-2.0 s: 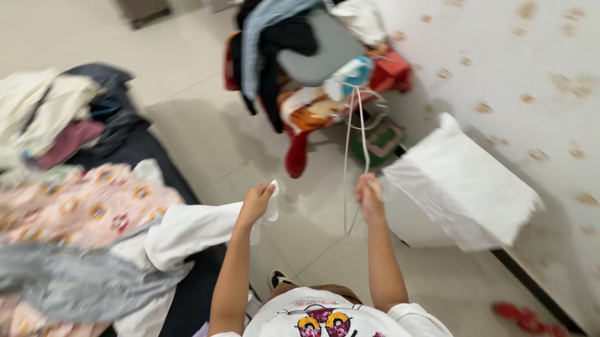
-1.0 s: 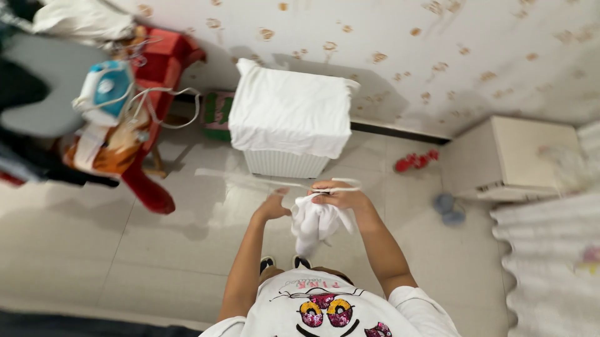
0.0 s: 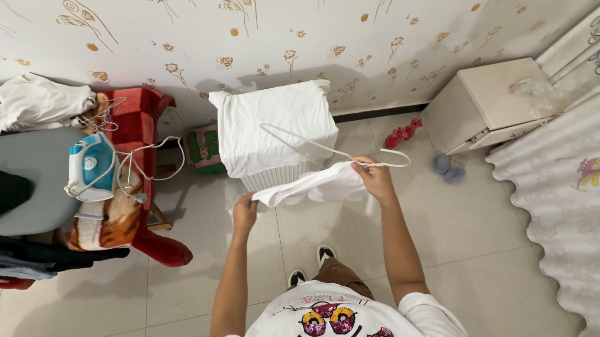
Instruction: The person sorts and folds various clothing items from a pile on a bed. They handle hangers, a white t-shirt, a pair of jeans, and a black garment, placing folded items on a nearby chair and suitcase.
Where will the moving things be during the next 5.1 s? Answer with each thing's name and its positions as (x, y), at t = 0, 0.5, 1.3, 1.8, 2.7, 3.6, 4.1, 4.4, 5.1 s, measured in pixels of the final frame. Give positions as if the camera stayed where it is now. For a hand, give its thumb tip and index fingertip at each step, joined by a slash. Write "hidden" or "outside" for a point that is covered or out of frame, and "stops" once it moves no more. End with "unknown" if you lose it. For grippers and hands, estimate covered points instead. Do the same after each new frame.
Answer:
white t-shirt: (314, 185) (306, 186) (303, 138) (288, 123) (296, 145) (289, 138) (281, 137) stops
white wire hanger: (333, 152) (355, 104) (330, 63) (288, 41) (349, 74) (330, 73) (326, 57) (334, 80) (329, 113)
left hand: (257, 199)/(255, 192) (261, 164)/(259, 152) (248, 109)/(241, 113) (219, 52)/(215, 56) (255, 112)/(249, 114) (239, 96)/(241, 102) (225, 84)/(221, 88) (237, 124)/(233, 129) (246, 147)/(243, 151)
right hand: (352, 165)/(352, 161) (367, 124)/(370, 126) (348, 70)/(352, 67) (304, 35)/(308, 34) (350, 79)/(353, 86) (332, 81)/(335, 85) (323, 65)/(326, 66) (329, 93)/(332, 96) (326, 121)/(330, 125)

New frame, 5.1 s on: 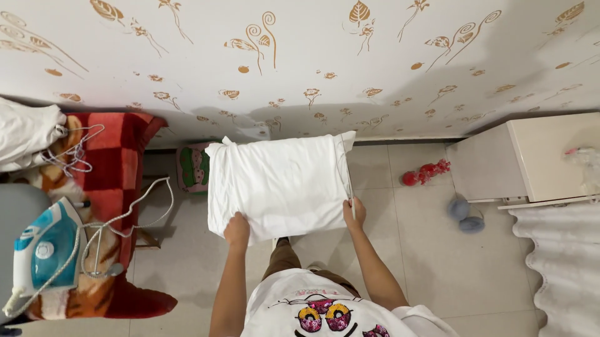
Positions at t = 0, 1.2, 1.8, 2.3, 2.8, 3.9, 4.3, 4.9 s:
white t-shirt: (286, 187) (286, 163) (286, 163) hidden hidden hidden hidden hidden
white wire hanger: (350, 187) (232, 249) outside outside outside outside outside outside
left hand: (243, 214)/(239, 216) (171, 334)/outside outside outside outside outside outside outside
right hand: (344, 197)/(349, 202) (255, 267)/(262, 267) outside outside outside outside outside outside

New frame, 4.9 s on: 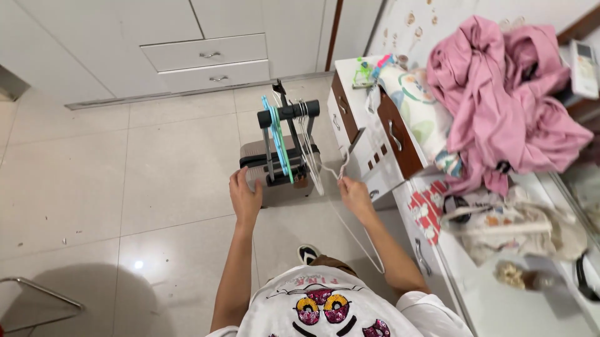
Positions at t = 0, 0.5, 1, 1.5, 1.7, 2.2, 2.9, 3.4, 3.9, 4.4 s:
white wire hanger: (345, 201) (320, 164) (320, 164) hidden hidden hidden hidden hidden hidden hidden
left hand: (257, 179)/(244, 167) (267, 153)/(254, 142) (266, 157)/(253, 146) (237, 191)/(220, 186) (197, 253)/(176, 255) outside outside outside outside outside
right hand: (338, 181)/(341, 184) (309, 140)/(311, 143) (306, 138)/(307, 141) (284, 149)/(286, 138) (230, 201)/(226, 191) outside outside outside outside outside

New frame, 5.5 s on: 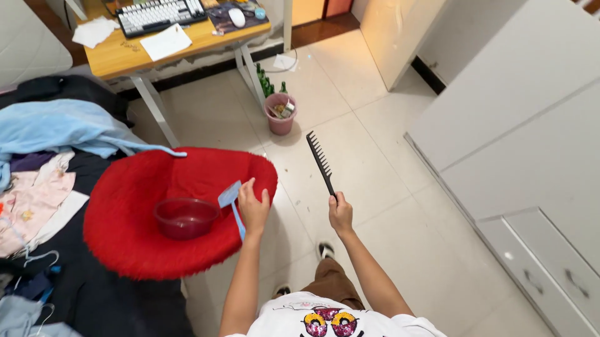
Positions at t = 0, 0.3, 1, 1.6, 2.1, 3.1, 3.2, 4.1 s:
black wide-tooth comb: (321, 163) (307, 108) (216, 53) (176, 40) (165, 40) hidden hidden hidden
left hand: (265, 190)/(253, 179) (283, 141)/(268, 131) (194, 85)/(170, 85) (179, 69)/(155, 70) (175, 66)/(154, 70) (344, 199)/(368, 215) (349, 211)/(374, 229) outside
right hand: (332, 196)/(332, 197) (322, 134)/(325, 130) (243, 69)/(243, 64) (198, 48)/(198, 44) (183, 47)/(180, 38) (276, 193)/(260, 193) (281, 206)/(265, 207) outside

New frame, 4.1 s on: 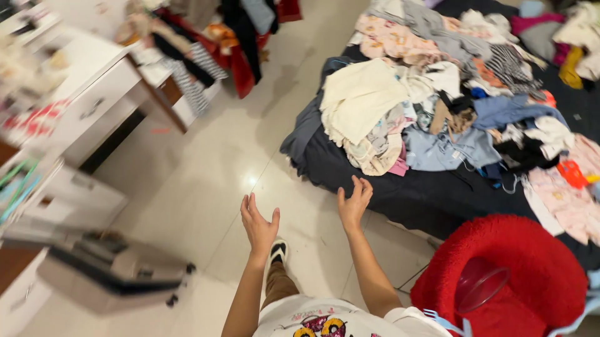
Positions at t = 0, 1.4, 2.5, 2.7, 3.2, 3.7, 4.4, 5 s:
cream shorts on a blue hanger: (364, 96) (364, 96) (353, 102) (350, 90) (342, 95) (325, 79) (293, 52) (239, 40)
cream sleeveless top on a blue hanger: hidden hidden hidden hidden (365, 79) (354, 93) (344, 40) (285, 40)
left hand: (277, 210)/(251, 194) (367, 90)/(364, 70) (360, 88)/(363, 78) (368, 83)/(369, 78) (337, 70)/(336, 71) (314, 58)/(312, 62) (278, 36)/(276, 36) (227, 19)/(230, 22)
right hand: (341, 188)/(354, 176) (386, 102)/(387, 106) (382, 100)/(387, 103) (371, 89)/(372, 91) (345, 80)/(345, 78) (368, 80)/(372, 82) (366, 35)/(370, 38) (300, 15)/(308, 14)

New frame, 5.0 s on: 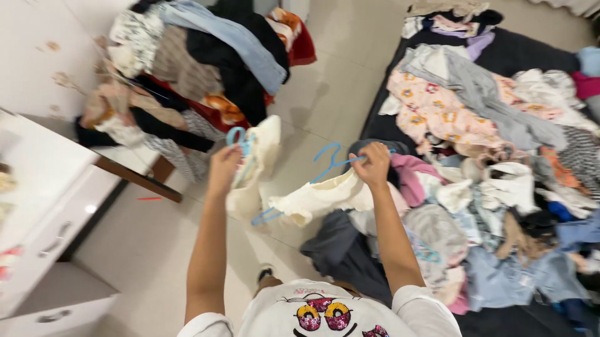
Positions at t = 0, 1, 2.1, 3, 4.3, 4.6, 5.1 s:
cream shorts on a blue hanger: (255, 168) (290, 79) outside (424, 54) stops
cream sleeveless top on a blue hanger: (328, 197) (328, 112) (384, 29) (460, 26) stops
grey and white jacket: (473, 98) (473, 98) (473, 98) (473, 98) (471, 91) (483, 84) (481, 66)
left hand: (239, 150)/(242, 146) (302, 67)/(308, 60) outside outside (461, 67)/(485, 65) (466, 71)/(485, 73) (498, 55)/(494, 60)
right hand: (350, 156)/(362, 156) (321, 58)/(325, 49) outside outside (460, 87)/(455, 98) (492, 81)/(492, 87) (474, 66)/(478, 76)

